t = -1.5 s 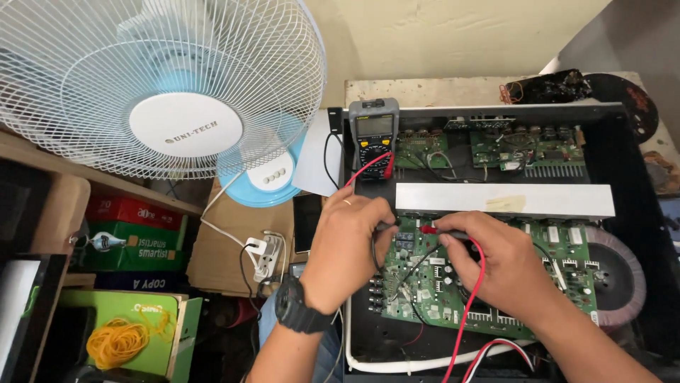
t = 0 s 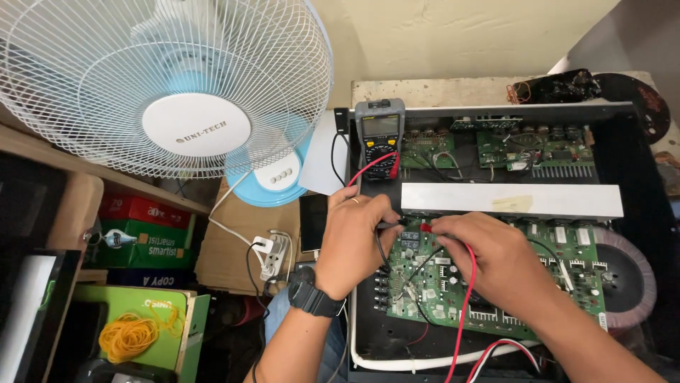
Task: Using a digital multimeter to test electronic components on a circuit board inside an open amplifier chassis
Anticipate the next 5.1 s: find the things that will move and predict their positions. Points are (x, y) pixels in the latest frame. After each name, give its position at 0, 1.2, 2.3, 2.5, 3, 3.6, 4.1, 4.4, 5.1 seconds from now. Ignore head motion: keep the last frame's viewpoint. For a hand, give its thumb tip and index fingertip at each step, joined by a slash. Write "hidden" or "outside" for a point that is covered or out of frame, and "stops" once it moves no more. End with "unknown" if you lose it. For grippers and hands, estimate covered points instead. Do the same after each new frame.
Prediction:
right hand: (440, 243)/(432, 231) (435, 247)/(422, 235) (434, 245)/(420, 233) (435, 244)/(421, 233) (434, 239)/(419, 237) (442, 230)/(430, 225) (450, 227)/(441, 223) (439, 234)/(428, 232) (436, 235)/(425, 234)

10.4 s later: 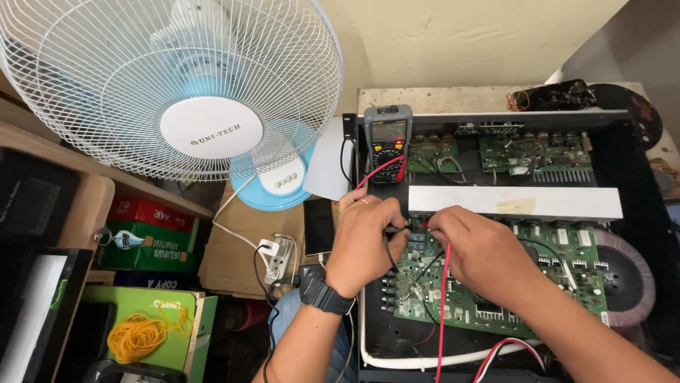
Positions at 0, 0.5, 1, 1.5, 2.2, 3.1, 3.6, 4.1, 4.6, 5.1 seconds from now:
red multimeter probe: (428, 226) (437, 227) (506, 282) (510, 310) (497, 237) (488, 228) stops
black multimeter probe: (394, 229) (394, 225) (371, 305) (407, 327) (434, 227) (433, 239) (439, 237) (438, 239) (435, 243) (434, 243)
left hand: (402, 234)/(397, 229) (412, 234)/(400, 226) (399, 304)/(401, 293) (425, 333)/(430, 316) (443, 235)/(447, 224) (442, 242)/(446, 234) (448, 242)/(450, 234) (446, 242)/(449, 238) stops
right hand: (439, 230)/(436, 233) (447, 234)/(441, 233) (512, 315)/(505, 298) (515, 329)/(517, 309) (504, 246)/(499, 236) (491, 233)/(488, 231) stops

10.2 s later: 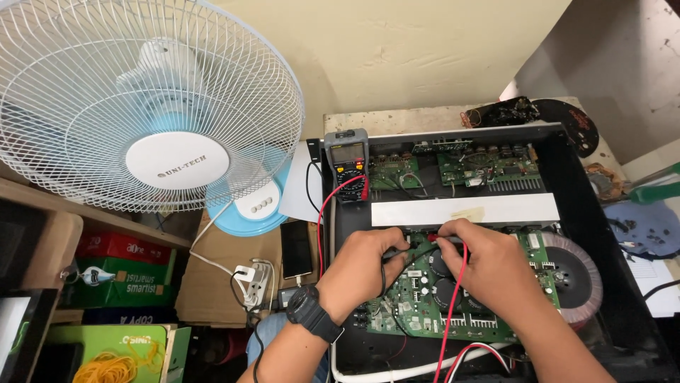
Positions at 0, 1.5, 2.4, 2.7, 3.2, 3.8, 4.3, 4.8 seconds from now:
red multimeter probe: (442, 238) (472, 239) (475, 246) (472, 247) (471, 246) (471, 245) (464, 245) (461, 240)
black multimeter probe: (392, 252) (409, 239) (439, 234) stops
left hand: (400, 253)/(404, 251) (423, 242)/(431, 224) (430, 231)/(443, 229) (446, 232)/(442, 229) (445, 230)/(442, 228) (431, 222)/(445, 228) (446, 227)/(448, 227) (446, 229)/(447, 228)
right hand: (446, 243)/(441, 239) (473, 249)/(466, 237) (481, 256)/(472, 245) (476, 257)/(468, 247) (474, 258)/(469, 247) (474, 257)/(467, 246) (470, 252)/(466, 248) (468, 248)/(466, 249)

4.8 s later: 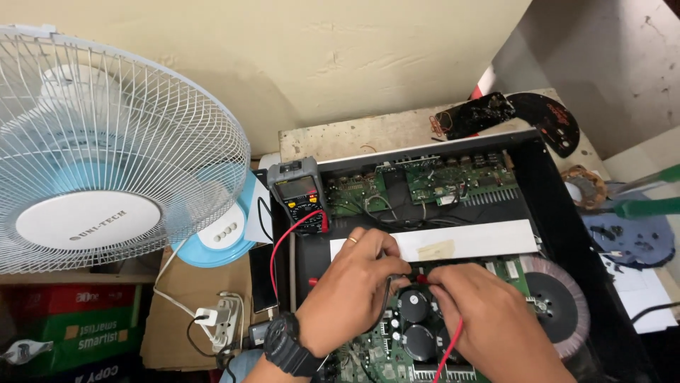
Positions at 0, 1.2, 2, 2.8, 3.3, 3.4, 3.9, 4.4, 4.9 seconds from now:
red multimeter probe: (428, 281) (424, 281) (436, 291) (468, 287) (482, 291) (496, 298) stops
black multimeter probe: (398, 277) (399, 278) (404, 276) (417, 277) (414, 277) (413, 276) (425, 274) (443, 270) (442, 273)
left hand: (408, 276)/(409, 273) (407, 279)/(410, 278) (408, 284)/(410, 280) (425, 280)/(428, 274) (422, 278)/(425, 275) (423, 278)/(424, 273) (437, 281)/(436, 273) (453, 280)/(450, 272) (452, 279)/(453, 273)
right hand: (436, 291)/(434, 290) (427, 294)/(420, 280) (436, 294)/(431, 283) (467, 292)/(464, 279) (483, 289)/(473, 285) (495, 292)/(486, 289) (494, 299)/(486, 296) (500, 302)/(493, 294) (498, 301)/(493, 294)

